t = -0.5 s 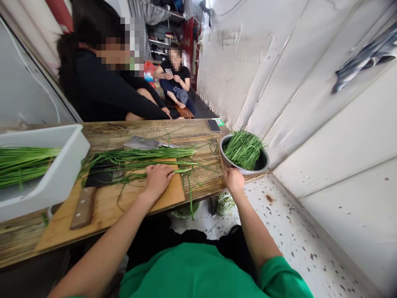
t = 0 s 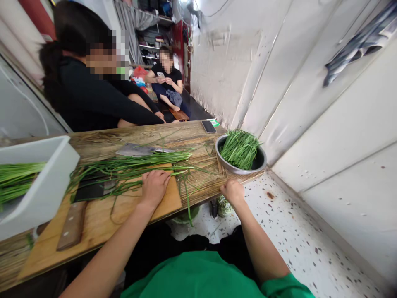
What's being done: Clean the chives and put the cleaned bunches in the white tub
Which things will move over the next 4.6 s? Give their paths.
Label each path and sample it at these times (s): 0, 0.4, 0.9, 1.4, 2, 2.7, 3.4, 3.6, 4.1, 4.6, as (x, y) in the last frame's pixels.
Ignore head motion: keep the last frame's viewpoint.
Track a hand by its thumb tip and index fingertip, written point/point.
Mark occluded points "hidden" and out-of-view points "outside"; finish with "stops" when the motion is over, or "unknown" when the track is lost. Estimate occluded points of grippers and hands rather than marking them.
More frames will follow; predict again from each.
thin bamboo skewer: (222, 184) (224, 191) (214, 215) (216, 224) (206, 181) (198, 174) stops
left hand: (170, 176)/(172, 175) (171, 176)/(172, 174) (192, 187)/(193, 184) (214, 203)/(211, 208) (181, 173)/(181, 174) (191, 180)/(192, 180) stops
right hand: (225, 184)/(227, 187) (226, 192)/(227, 196) (225, 250)/(226, 258) (215, 216)/(210, 214) (204, 186)/(201, 188) (193, 178)/(193, 182) stops

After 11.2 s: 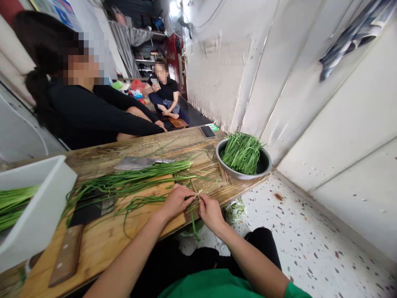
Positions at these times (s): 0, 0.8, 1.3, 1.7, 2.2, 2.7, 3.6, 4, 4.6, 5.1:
thin bamboo skewer: (200, 199) (201, 196) (201, 196) (202, 197) (202, 196) (202, 191) (203, 191) (207, 196) stops
loose bunch of green chives: (131, 178) (131, 178) (131, 178) (131, 178) (131, 178) (135, 177) (139, 188) stops
left hand: (196, 198)/(199, 196) (190, 179)/(191, 179) (190, 180)/(192, 180) (190, 181)/(192, 181) (193, 184)/(195, 184) (182, 174)/(184, 171) (183, 184)/(182, 172) (198, 182)/(198, 178) (196, 178)/(198, 175) (195, 179)/(197, 182)
right hand: (202, 202)/(195, 196) (203, 198)/(199, 195) (203, 199)/(199, 195) (204, 198)/(199, 195) (204, 197)/(199, 194) (203, 193)/(199, 188) (204, 193)/(199, 188) (210, 197)/(204, 194) stops

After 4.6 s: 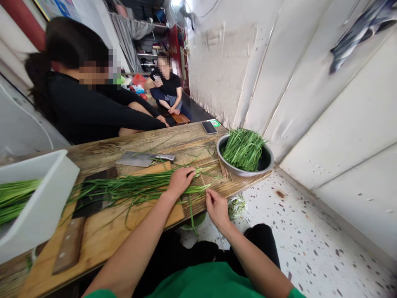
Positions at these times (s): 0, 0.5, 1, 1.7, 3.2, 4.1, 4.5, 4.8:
left hand: (196, 174)/(197, 172) (195, 175)/(197, 178) (195, 173)/(195, 179) (194, 174)/(195, 180) (196, 179)/(196, 176) (192, 179)/(190, 179) (188, 170)/(190, 166) (194, 173)/(197, 170)

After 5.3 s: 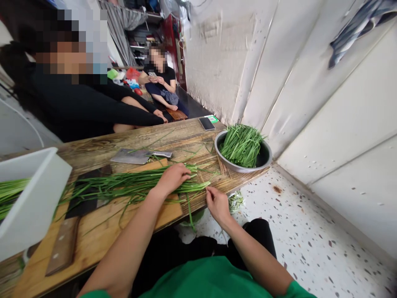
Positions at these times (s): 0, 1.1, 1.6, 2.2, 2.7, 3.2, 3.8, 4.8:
left hand: (190, 175)/(191, 174) (193, 173)/(194, 174) (192, 173)/(193, 177) (193, 174)/(193, 176) (193, 174)/(193, 178) (194, 176)/(194, 179) (191, 173)/(192, 173) (191, 168)/(194, 166)

